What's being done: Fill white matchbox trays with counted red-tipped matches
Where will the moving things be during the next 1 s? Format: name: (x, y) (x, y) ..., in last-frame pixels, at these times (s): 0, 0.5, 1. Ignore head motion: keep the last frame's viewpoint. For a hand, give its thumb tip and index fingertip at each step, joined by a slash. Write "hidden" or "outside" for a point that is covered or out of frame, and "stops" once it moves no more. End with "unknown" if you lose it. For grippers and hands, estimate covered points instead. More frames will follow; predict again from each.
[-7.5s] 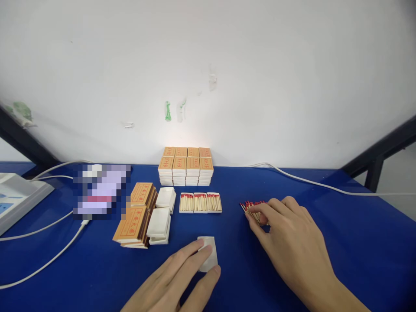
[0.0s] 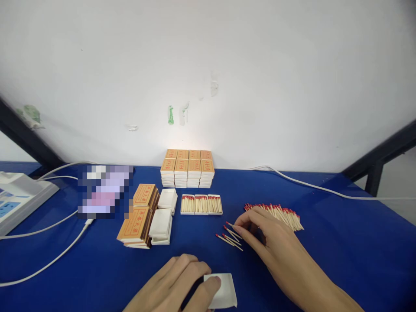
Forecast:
small bunch of red-tipped matches: (231, 237) (224, 234) (224, 234)
right hand: (238, 224)/(238, 236) (217, 264)/(219, 274) (221, 257)/(218, 267)

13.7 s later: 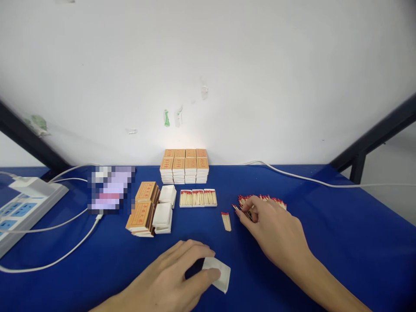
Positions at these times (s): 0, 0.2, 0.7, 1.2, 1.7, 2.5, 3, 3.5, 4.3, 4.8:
empty white matchbox tray: (216, 274) (219, 277) (223, 270) (220, 264) (219, 263) (219, 267) (217, 267) (219, 268) (220, 271) (218, 264)
few red-tipped matches: (237, 211) (237, 210) (240, 215) (239, 214) (240, 213) (233, 219) (229, 221) hidden hidden hidden
left hand: (196, 274)/(219, 271) (204, 280)/(227, 275) (213, 277)/(231, 263) (210, 272)/(227, 254) (208, 268)/(224, 255) (210, 272)/(226, 260) (207, 273)/(224, 261) (207, 276)/(224, 263) (206, 278)/(225, 255) (209, 272)/(223, 251)
right hand: (241, 209)/(246, 216) (241, 209)/(247, 215) (238, 203)/(245, 210) (240, 200)/(238, 205) (239, 199)/(237, 204) (235, 207)/(230, 213) (233, 212)/(230, 214) (238, 206)/(235, 208) (248, 207)/(245, 208) (245, 215)/(246, 226)

